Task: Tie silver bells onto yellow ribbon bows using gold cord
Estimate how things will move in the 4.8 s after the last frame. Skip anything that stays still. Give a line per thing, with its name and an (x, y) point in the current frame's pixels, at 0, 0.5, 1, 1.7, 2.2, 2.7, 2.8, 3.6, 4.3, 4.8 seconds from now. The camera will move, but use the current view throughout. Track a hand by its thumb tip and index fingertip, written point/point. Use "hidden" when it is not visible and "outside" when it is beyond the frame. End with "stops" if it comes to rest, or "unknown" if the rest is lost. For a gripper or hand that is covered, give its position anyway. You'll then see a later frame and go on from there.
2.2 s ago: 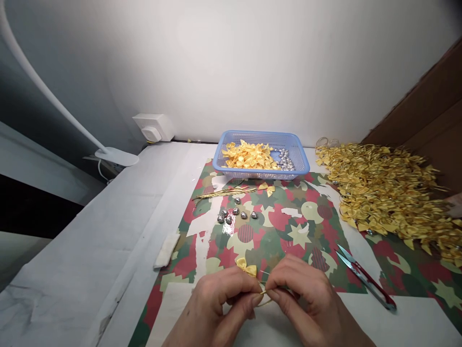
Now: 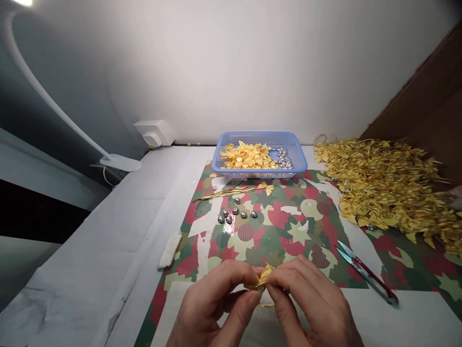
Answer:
yellow ribbon bow with silver bell: (263, 278) (264, 275) (260, 278) (260, 278) (263, 277) (254, 268) (254, 269) (251, 265) (253, 273) (255, 275)
gold cord loop: (266, 301) (266, 297) (260, 304) (262, 297) (266, 292) (254, 295) (254, 295) (252, 288) stops
sewing needle with thread: (269, 266) (267, 265) (265, 267) (313, 264) hidden hidden hidden (256, 280) hidden hidden
right hand: (277, 281)/(266, 292) (276, 280)/(266, 292) (272, 282)/(267, 296) (351, 247)/(342, 235) unknown

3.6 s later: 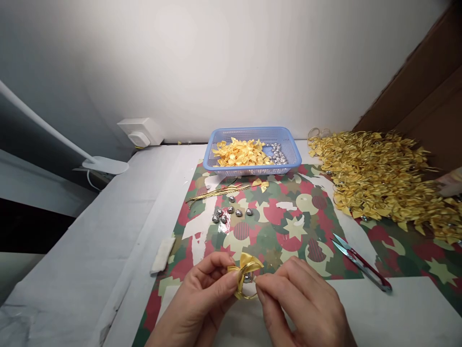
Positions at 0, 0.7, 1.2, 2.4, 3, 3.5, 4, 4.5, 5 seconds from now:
yellow ribbon bow with silver bell: (246, 267) (249, 275) (251, 276) (249, 283) (264, 306) (270, 316) (261, 303) (261, 289) (262, 289)
gold cord loop: (248, 290) (249, 288) (249, 291) (255, 324) (271, 329) (276, 340) (267, 327) (266, 313) (263, 311)
sewing needle with thread: (252, 281) hidden hidden hidden (258, 274) (257, 278) (266, 273) (283, 288) (278, 286)
left hand: (245, 270)/(233, 267) (247, 275)/(236, 275) (249, 278)/(238, 279) (255, 278)/(247, 278) (269, 312)/(258, 307) (277, 324)/(264, 318) (263, 305)/(255, 298) (258, 302)/(257, 283) (255, 297)/(263, 310)
right hand: (270, 282)/(257, 289) (272, 276)/(260, 287) (275, 278)/(262, 290) (263, 280)/(254, 286) (264, 241)/(261, 254) (280, 235)/(276, 248) (274, 263)/(272, 280) (268, 290)/(281, 309) (262, 289)/(274, 308)

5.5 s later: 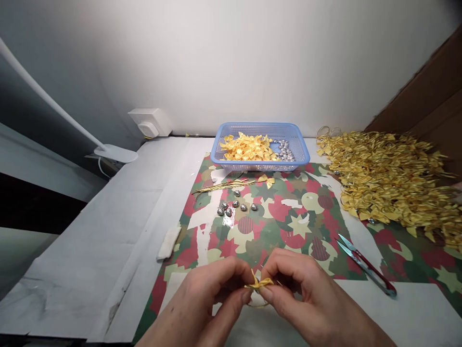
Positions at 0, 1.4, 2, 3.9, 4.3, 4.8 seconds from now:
yellow ribbon bow with silver bell: (259, 283) (262, 279) (262, 279) (253, 265) stops
gold cord loop: (258, 300) (262, 298) (261, 294) (250, 291) stops
sewing needle with thread: (279, 283) (280, 278) (279, 279) hidden (259, 280) (257, 278)
left hand: (252, 288)/(257, 298) (260, 283)/(258, 302) (258, 282)/(259, 297) (252, 274)/(254, 280) (250, 269)/(251, 279) (251, 270)/(249, 278)
right hand: (262, 290)/(269, 303) (262, 282)/(269, 292) (261, 286)/(266, 297) (271, 296)/(258, 302) (272, 282)/(263, 292) (271, 282)/(260, 294)

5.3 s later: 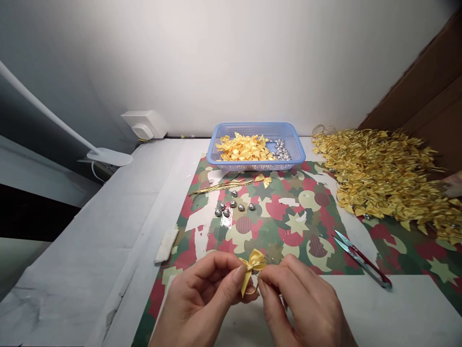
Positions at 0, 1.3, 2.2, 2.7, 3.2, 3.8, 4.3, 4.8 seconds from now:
yellow ribbon bow with silver bell: (252, 265) (254, 272) (251, 262) (248, 262) (250, 257) (240, 247) (236, 246) (233, 247)
gold cord loop: (250, 288) (254, 291) (250, 277) (246, 279) (248, 276) (236, 265) (233, 263) (235, 266)
sewing needle with thread: hidden hidden hidden hidden hidden (254, 270) (253, 257) hidden
left hand: (252, 269)/(250, 277) (255, 269)/(250, 285) (246, 268)/(249, 271) (244, 262)/(244, 274) (246, 267)/(247, 269) (240, 253)/(234, 255) (234, 251)/(227, 255) (234, 252)/(230, 258)
right hand: (270, 277)/(261, 291) (265, 270)/(261, 275) (286, 302)/(276, 338) (289, 269)/(282, 277) (247, 260)/(246, 271) (263, 255)/(256, 262) (264, 250)/(258, 263) (252, 255)/(244, 257)

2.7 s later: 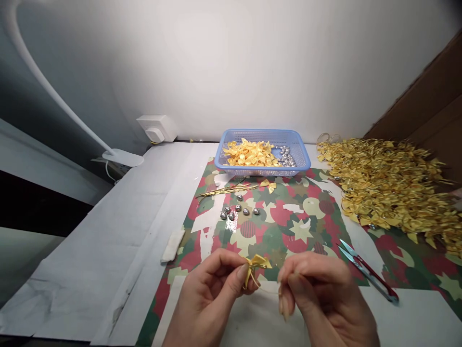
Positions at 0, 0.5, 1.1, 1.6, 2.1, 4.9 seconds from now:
yellow ribbon bow with silver bell: (255, 264) (257, 260) (247, 249) (242, 249) (240, 249) (260, 261)
gold cord loop: (252, 280) (254, 278) (243, 267) (240, 264) (241, 268) (261, 285)
sewing needle with thread: hidden hidden (260, 273) (259, 260) hidden (278, 248)
left hand: (251, 264)/(251, 276) (252, 269)/(253, 271) (247, 255)/(240, 256) (241, 253)/(234, 256) (241, 254)/(237, 260) unknown
right hand: (295, 273)/(289, 280) (253, 263)/(252, 274) (269, 259)/(262, 265) (270, 253)/(263, 266) (258, 257)/(251, 260) (275, 265)/(267, 275)

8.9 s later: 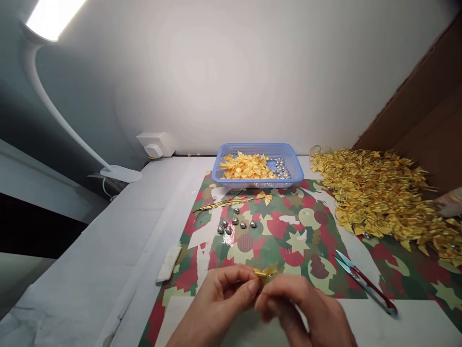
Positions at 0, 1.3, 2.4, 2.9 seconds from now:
yellow ribbon bow with silver bell: (264, 274) hidden (257, 265) (248, 264)
left hand: (267, 283)/(265, 293) (245, 272)/(247, 280) (257, 275)/(253, 268) (253, 273)/(247, 268)

